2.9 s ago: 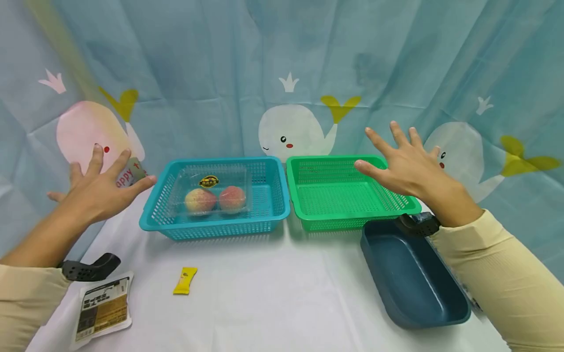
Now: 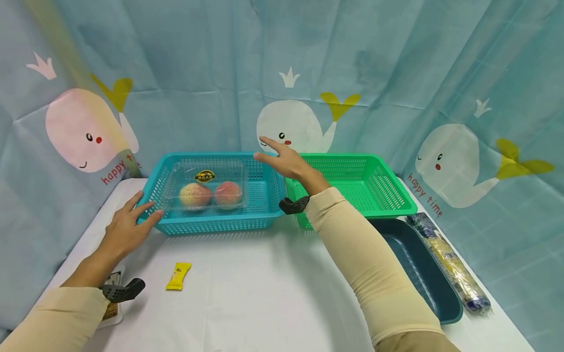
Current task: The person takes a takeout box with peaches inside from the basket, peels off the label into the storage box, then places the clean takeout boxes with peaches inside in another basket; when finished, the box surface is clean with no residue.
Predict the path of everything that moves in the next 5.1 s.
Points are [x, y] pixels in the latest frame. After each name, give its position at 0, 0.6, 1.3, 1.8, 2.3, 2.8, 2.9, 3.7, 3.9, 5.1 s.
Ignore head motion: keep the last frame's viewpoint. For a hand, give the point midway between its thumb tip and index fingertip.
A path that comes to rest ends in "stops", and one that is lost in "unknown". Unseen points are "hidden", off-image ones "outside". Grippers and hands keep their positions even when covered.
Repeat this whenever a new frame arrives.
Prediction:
clear plastic takeout box with two peaches: [207, 189] [207, 189] [207, 189] [206, 187] [210, 184] [214, 179] [214, 179] [234, 204] [244, 215] [281, 273]
black and yellow label sticker: [204, 176] [204, 176] [204, 176] [203, 175] [208, 173] [213, 164] [213, 164] [233, 187] [243, 199] [281, 258]
right hand: [251, 145] [234, 161] [222, 177] [225, 173] [234, 163] [243, 158] [245, 158] [277, 181] [290, 193] [320, 257]

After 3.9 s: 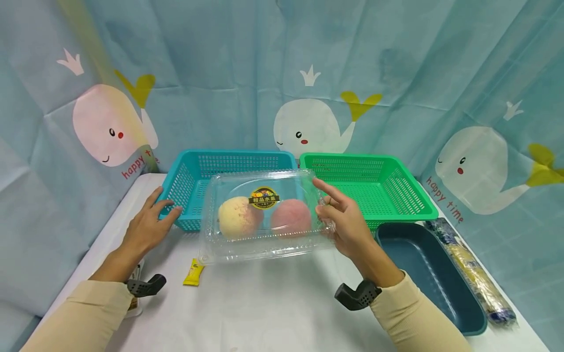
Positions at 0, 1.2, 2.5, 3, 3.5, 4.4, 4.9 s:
clear plastic takeout box with two peaches: [264, 215] [298, 274] stops
black and yellow label sticker: [264, 198] [298, 259] stops
left hand: [166, 206] [166, 204] [180, 211] [209, 232] [236, 249] [257, 261] [258, 264]
right hand: [310, 194] [338, 260] [340, 261] [340, 261] [339, 261] [339, 262] [332, 242]

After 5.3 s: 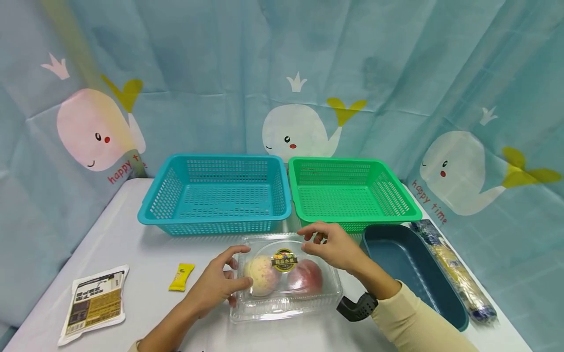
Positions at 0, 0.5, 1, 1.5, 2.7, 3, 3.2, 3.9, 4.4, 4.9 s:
black and yellow label sticker: [284, 261] [283, 261] [283, 262] [284, 261] [345, 240] [365, 237] [378, 241] [390, 261] [387, 267] [385, 267]
right hand: [294, 243] [275, 250] [274, 255] [278, 253] [340, 231] [361, 227] [373, 232] [385, 255] [383, 266] [376, 266]

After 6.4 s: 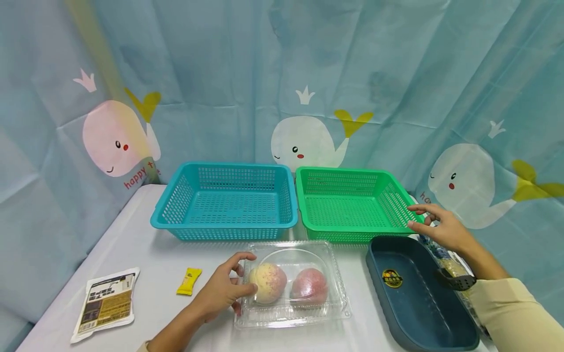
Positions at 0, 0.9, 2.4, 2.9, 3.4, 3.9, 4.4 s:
clear plastic takeout box with two peaches: [290, 283] [290, 284] [339, 207] [348, 194] [351, 196] [357, 204] [362, 203]
left hand: [250, 275] [250, 277] [291, 193] [310, 179] [321, 183] [332, 190] [328, 189]

